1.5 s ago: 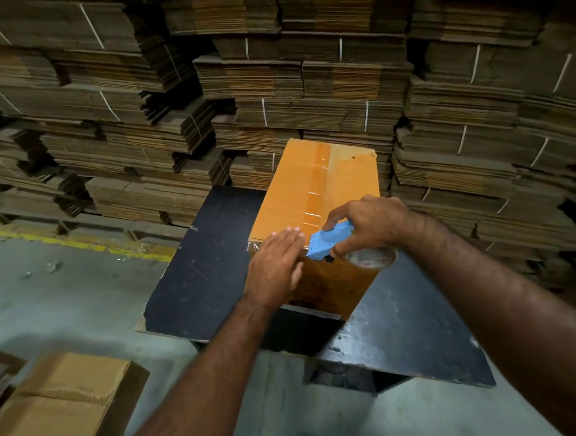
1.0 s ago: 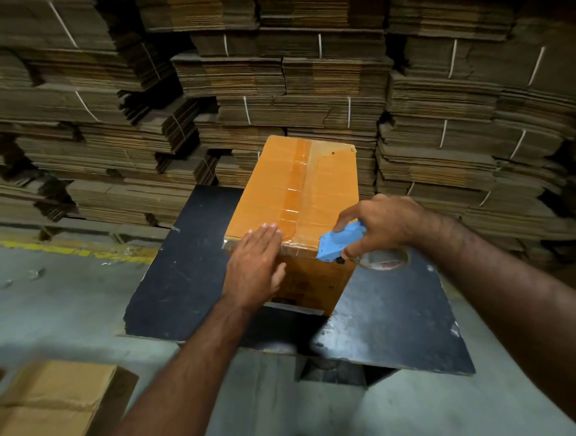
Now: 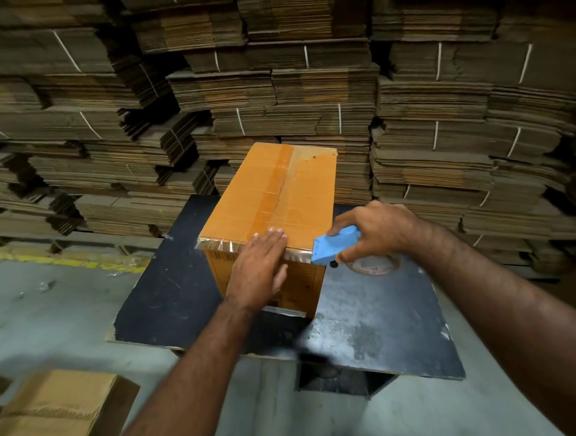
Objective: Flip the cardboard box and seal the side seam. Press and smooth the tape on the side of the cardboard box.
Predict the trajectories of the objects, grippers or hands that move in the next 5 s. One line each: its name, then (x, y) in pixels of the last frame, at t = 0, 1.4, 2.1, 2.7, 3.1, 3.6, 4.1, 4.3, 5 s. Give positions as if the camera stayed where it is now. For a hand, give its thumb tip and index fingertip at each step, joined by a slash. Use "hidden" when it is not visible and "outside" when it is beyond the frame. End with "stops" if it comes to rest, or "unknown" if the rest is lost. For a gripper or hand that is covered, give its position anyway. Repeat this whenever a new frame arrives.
blue tape dispenser: (352, 249) (378, 266) (389, 273) (391, 289) (374, 279) (380, 298) (373, 322) (353, 309) hidden
left hand: (283, 266)/(286, 234) (309, 283)/(320, 241) (310, 270)/(337, 237) (306, 273)/(337, 238) (306, 272)/(338, 248) (303, 271)/(337, 246) (313, 286)/(340, 255) (295, 269)/(325, 227) (191, 234)/(200, 252)
right hand: (335, 258)/(327, 233) (358, 276)/(354, 246) (370, 282)/(364, 252) (376, 296)/(373, 265) (354, 278)/(352, 255) (368, 312)/(376, 288) (353, 341)/(357, 309) (348, 320)/(351, 303) (199, 225)/(213, 215)

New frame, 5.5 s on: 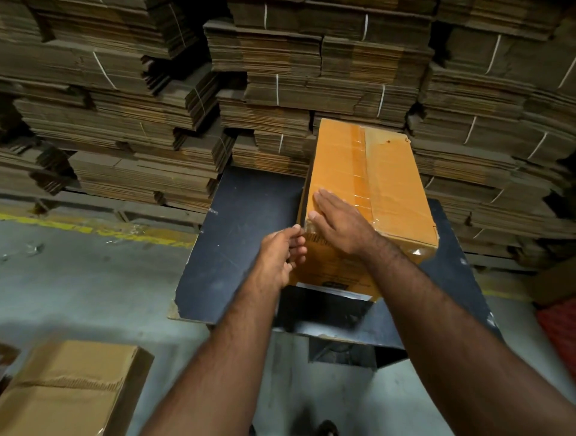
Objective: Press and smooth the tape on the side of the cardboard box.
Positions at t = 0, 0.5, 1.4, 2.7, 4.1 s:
left hand: (300, 230)/(306, 235) (297, 219)/(301, 223) (298, 236)/(298, 200) (329, 207)/(322, 191) (335, 210)/(334, 193)
right hand: (313, 212)/(318, 191) (307, 220)/(317, 192) (310, 231)/(318, 190) (351, 211)/(360, 203) (367, 215)/(376, 202)

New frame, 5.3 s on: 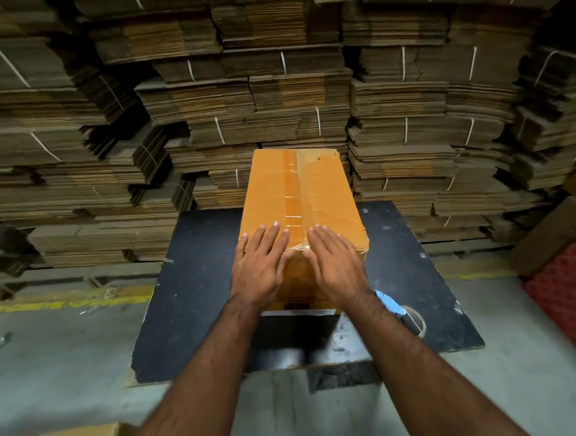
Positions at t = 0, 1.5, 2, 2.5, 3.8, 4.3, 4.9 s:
left hand: (286, 252)/(283, 231) (316, 245)/(316, 226) (325, 250)/(322, 229) (337, 250)/(332, 230) (361, 243)/(363, 221) (360, 244)/(366, 219) (329, 250)/(361, 220)
right hand: (307, 249)/(313, 227) (334, 239)/(337, 223) (342, 250)/(340, 229) (360, 250)/(352, 227) (372, 235)/(363, 237) (371, 236)/(376, 236) (337, 272)/(377, 237)

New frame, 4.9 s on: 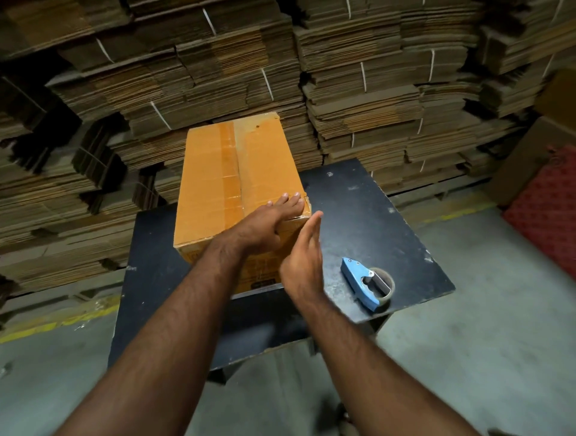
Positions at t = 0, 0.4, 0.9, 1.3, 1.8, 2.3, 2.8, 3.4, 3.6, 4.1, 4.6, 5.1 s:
orange cardboard box: (239, 200) (239, 200) (239, 200) (239, 200) (239, 200) (239, 200) (239, 200) (239, 200) (239, 200) (239, 200) (240, 212) (243, 233)
left hand: (273, 233)/(302, 194) (271, 231)/(302, 195) (271, 230)/(303, 197) (292, 239)/(295, 197) (280, 252)/(295, 196) (281, 242)/(297, 193) (282, 207)/(270, 190) (268, 207)/(259, 194) (267, 220)/(254, 203) (236, 211)/(222, 194) (193, 228)/(170, 219) (185, 226)/(168, 220)
right hand: (288, 253)/(320, 210) (283, 263)/(318, 224) (268, 268)/(309, 223) (289, 252)/(312, 201) (303, 243)/(307, 192) (314, 185)/(296, 206) (305, 200)/(310, 194) (303, 197)/(304, 200) (285, 222)/(298, 185) (284, 194)/(306, 171) (274, 203)/(292, 186) (271, 210)/(294, 191)

